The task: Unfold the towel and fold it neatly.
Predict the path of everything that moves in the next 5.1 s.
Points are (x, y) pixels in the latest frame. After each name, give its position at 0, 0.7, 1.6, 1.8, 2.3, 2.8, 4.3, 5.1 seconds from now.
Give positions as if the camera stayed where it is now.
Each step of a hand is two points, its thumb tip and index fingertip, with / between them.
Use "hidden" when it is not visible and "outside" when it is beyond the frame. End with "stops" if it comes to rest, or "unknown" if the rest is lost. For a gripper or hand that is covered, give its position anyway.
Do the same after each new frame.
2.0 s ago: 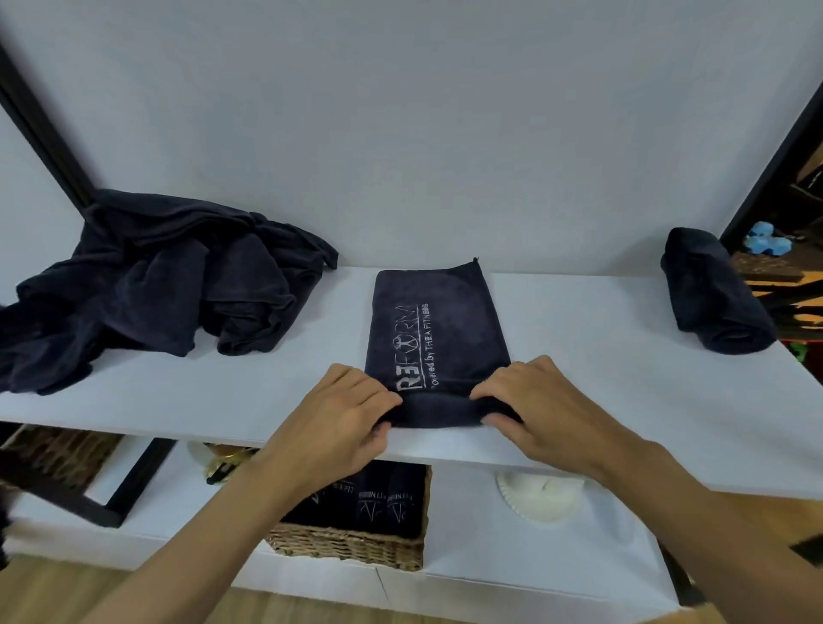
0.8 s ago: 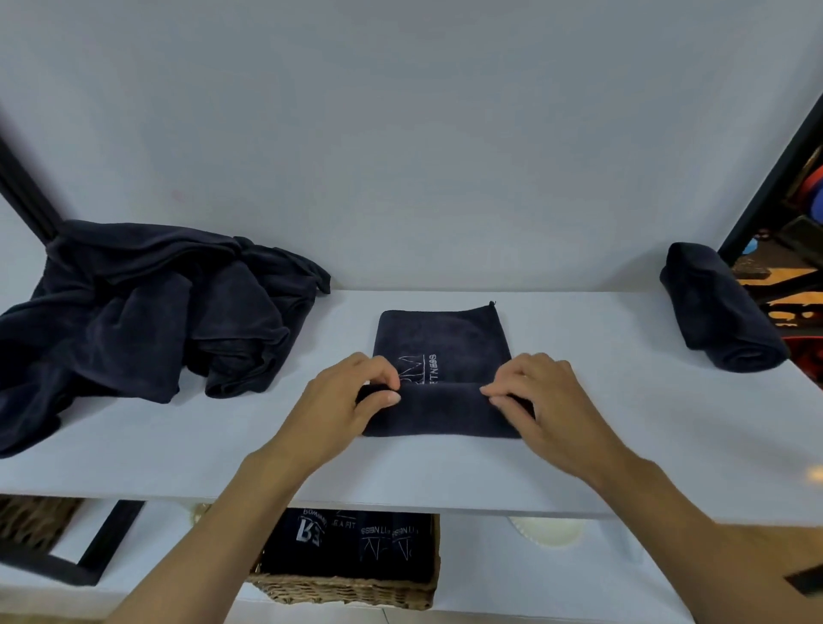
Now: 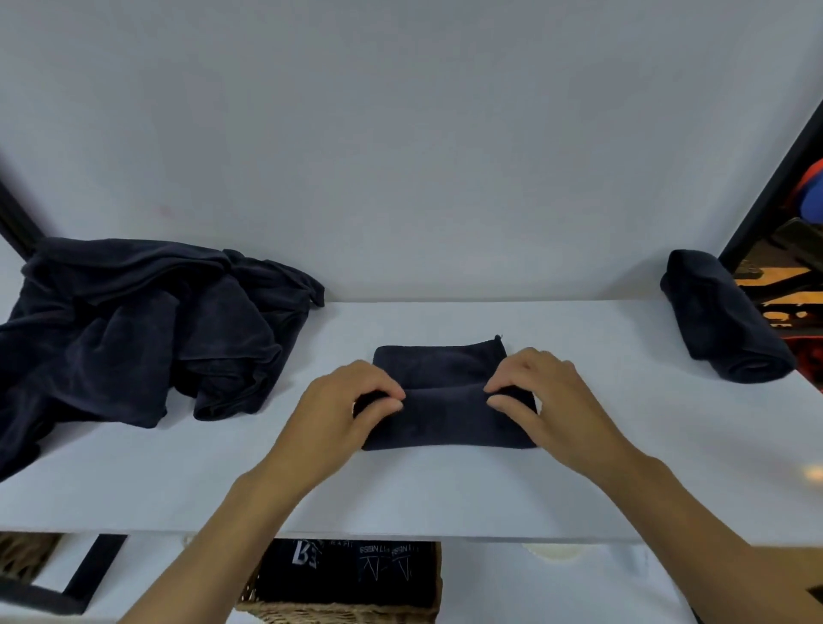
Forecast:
navy towel with white logo: (445, 401) (440, 391) (427, 343) (475, 336) (645, 295) (643, 289) hidden (655, 320)
navy towel with white logo: hidden hidden hidden hidden hidden hidden (205, 239) (538, 184)
left hand: (399, 405)/(403, 393) (411, 407)/(396, 377) (392, 295)/(380, 311) (465, 313)/(447, 303) (634, 293)/(629, 263) (640, 288)/(632, 284) outside outside
right hand: (491, 397)/(485, 394) (477, 409)/(475, 383) (465, 361)/(469, 331) (496, 352)/(508, 345) (648, 294)/(681, 300) (651, 300)/(667, 276) (194, 15)/(201, 1) outside

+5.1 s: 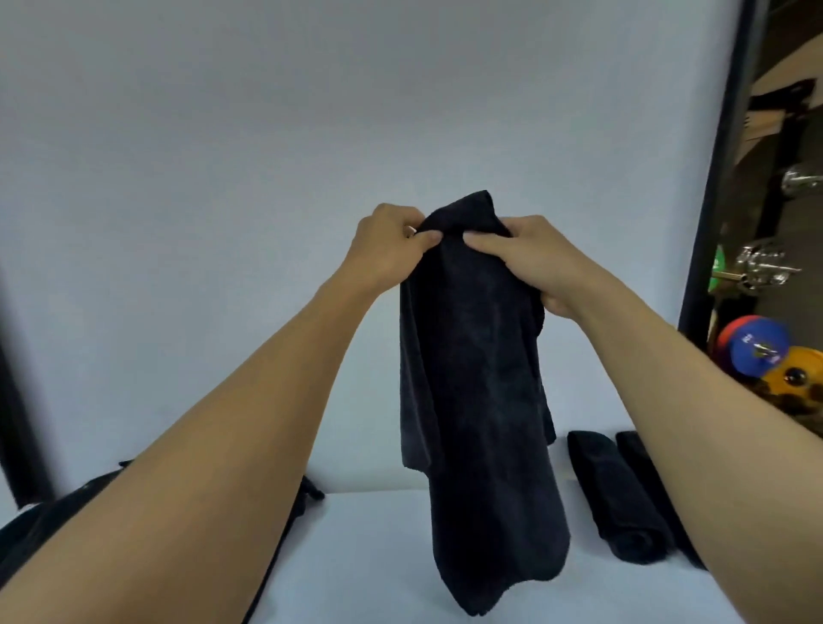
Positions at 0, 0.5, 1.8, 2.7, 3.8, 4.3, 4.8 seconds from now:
navy towel with white logo: (484, 405) (484, 462) (457, 444) (404, 464) outside outside (415, 609)
left hand: (441, 226)/(436, 238) (423, 272)/(422, 281) (444, 293)/(450, 300) (326, 314)/(322, 317) unknown
right hand: (464, 234)/(458, 239) (482, 423)/(479, 408) (493, 367)/(489, 364) (522, 408)/(529, 421) outside (611, 573)/(581, 562) (481, 473)/(488, 449)

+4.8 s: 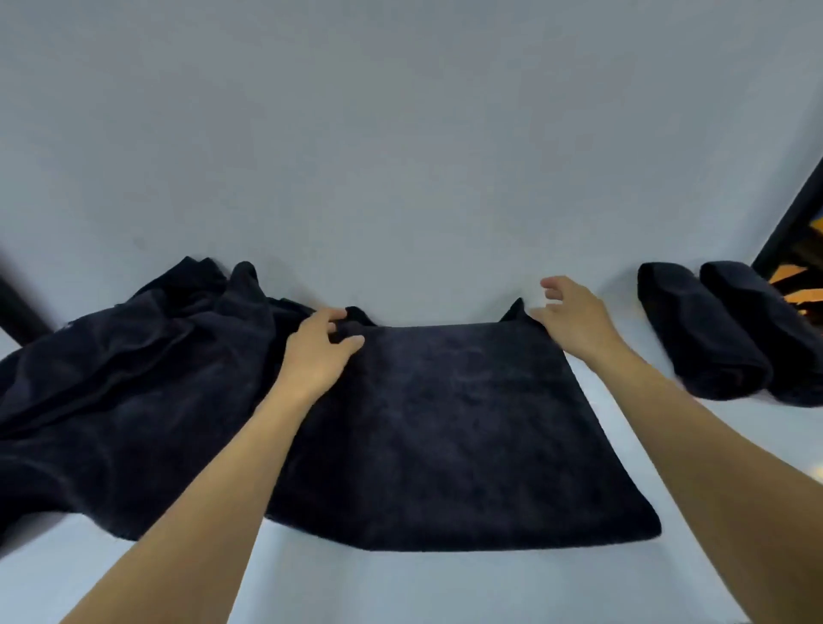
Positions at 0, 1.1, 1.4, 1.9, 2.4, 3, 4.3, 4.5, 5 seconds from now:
navy towel with white logo: (457, 437) (487, 506) (475, 493) (471, 482) (468, 479) (473, 223) (488, 424) (480, 425) (476, 427)
left hand: (361, 336)/(348, 314) (349, 436)/(355, 434) (372, 385)/(355, 353) (340, 370)/(332, 368) (352, 379)/(329, 379) (253, 94)/(232, 91) (353, 352)/(352, 345) (354, 354)/(348, 338) (400, 414)/(375, 369)
right hand: (531, 311)/(538, 285) (598, 413)/(592, 397) (574, 358)/(581, 363) (537, 318)/(540, 325) (522, 341)/(533, 348) outside (631, 335)/(637, 329) (601, 350)/(608, 328) (541, 364)/(545, 354)

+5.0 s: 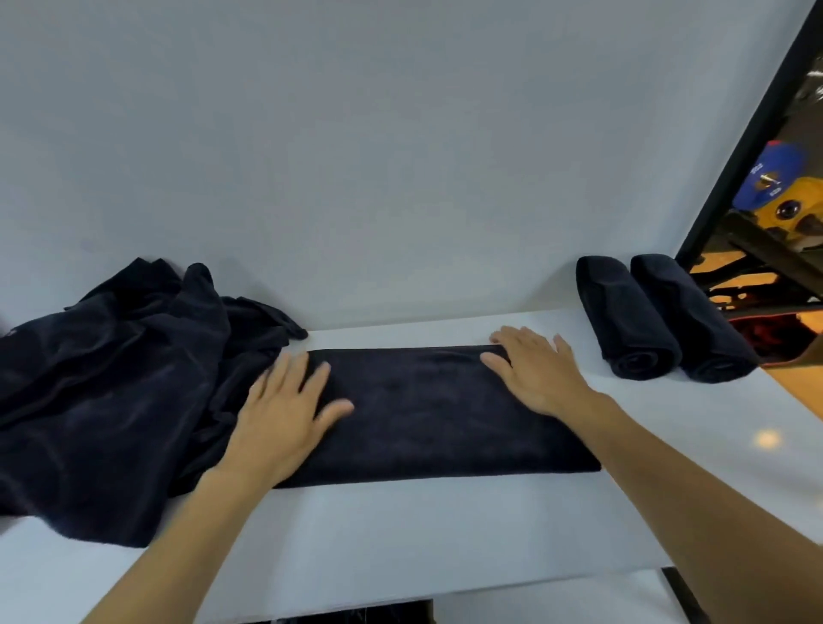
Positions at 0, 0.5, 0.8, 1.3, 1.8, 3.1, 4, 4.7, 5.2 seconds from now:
navy towel with white logo: (427, 414) (429, 461) (423, 474) (405, 501) (409, 476) (420, 411) (422, 368) (413, 333) (446, 328)
left hand: (353, 405)/(332, 364) (393, 416)/(392, 386) (381, 619)/(415, 567) (364, 518)/(383, 503) (346, 564)/(366, 517) (358, 429)/(371, 417) (384, 384)/(390, 360) (403, 336)/(399, 323) (435, 311)/(401, 285)
right hand: (487, 353)/(493, 344) (500, 476)/(500, 441) (501, 529)/(519, 477) (492, 523)/(481, 521) (474, 575)/(478, 533) (461, 432)/(456, 429) (452, 364)/(454, 358) (434, 318)/(433, 315) (439, 329)/(451, 320)

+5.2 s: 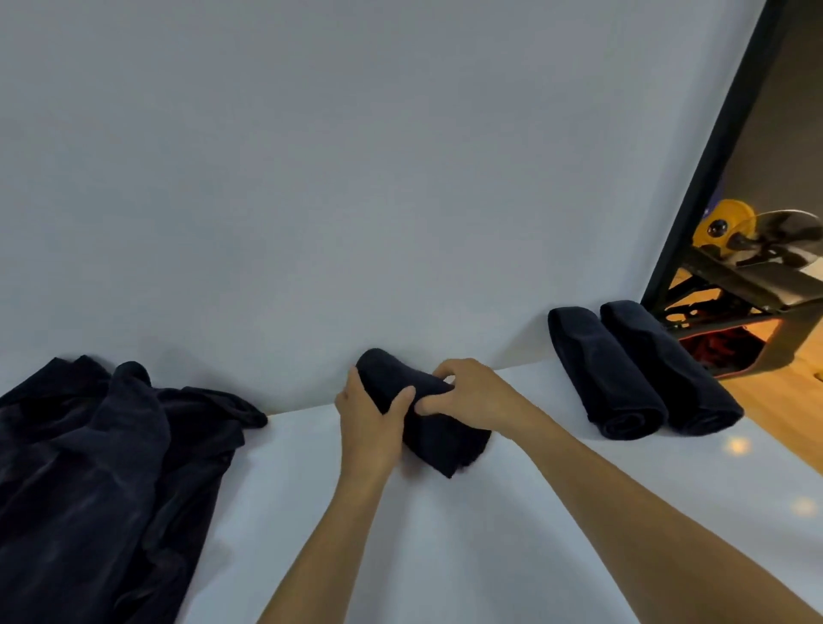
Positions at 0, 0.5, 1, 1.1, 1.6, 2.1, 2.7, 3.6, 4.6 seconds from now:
navy towel with white logo: (422, 412) (549, 358) (553, 373) (547, 376) (590, 458) stops
navy towel with white logo: hidden hidden hidden hidden (55, 541) outside outside (297, 453) (161, 524)
left hand: (408, 385)/(369, 357) (548, 347)/(521, 359) (544, 398)/(520, 376) (518, 409)/(504, 384) (102, 605)/(21, 594) outside outside (166, 202)/(181, 209) (72, 152)/(65, 185)
right hand: (414, 406)/(426, 391) (550, 366)/(539, 361) (563, 384)/(559, 380) (555, 387)/(549, 364) outside/(101, 563) outside outside (339, 156)/(286, 133) outside

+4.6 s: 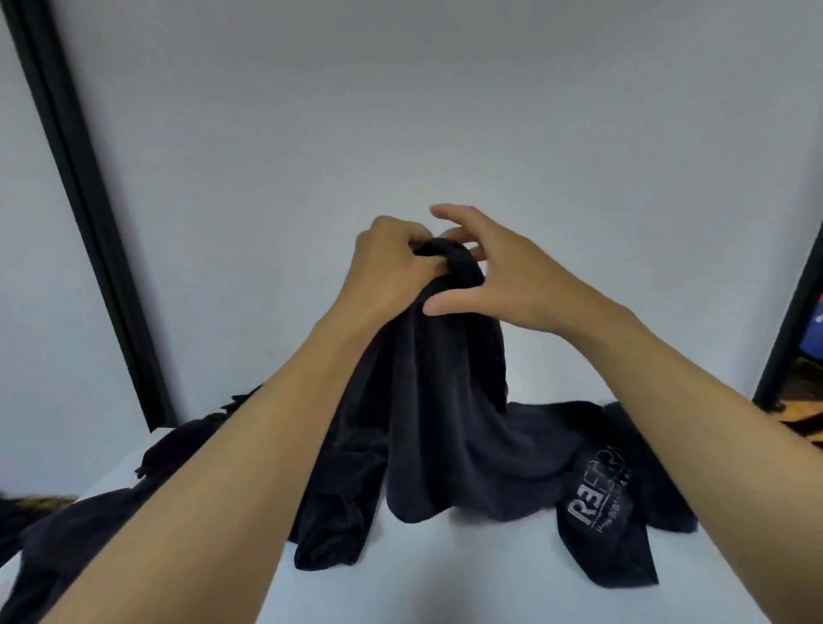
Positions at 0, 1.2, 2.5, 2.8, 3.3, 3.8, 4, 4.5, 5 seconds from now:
navy towel with white logo: (450, 431) (530, 221) (532, 599) (528, 615) outside (550, 484) (536, 403) (543, 477) outside
left hand: (447, 259)/(443, 271) outside (433, 431)/(421, 437) (427, 553)/(386, 530) outside (391, 349)/(390, 337) (404, 261)/(405, 248) (372, 469)/(386, 468) outside
right hand: (423, 305)/(425, 220) outside (620, 426)/(617, 407) (636, 568)/(644, 541) outside (737, 329)/(725, 320) (670, 229)/(662, 222) (715, 488)/(720, 493) outside

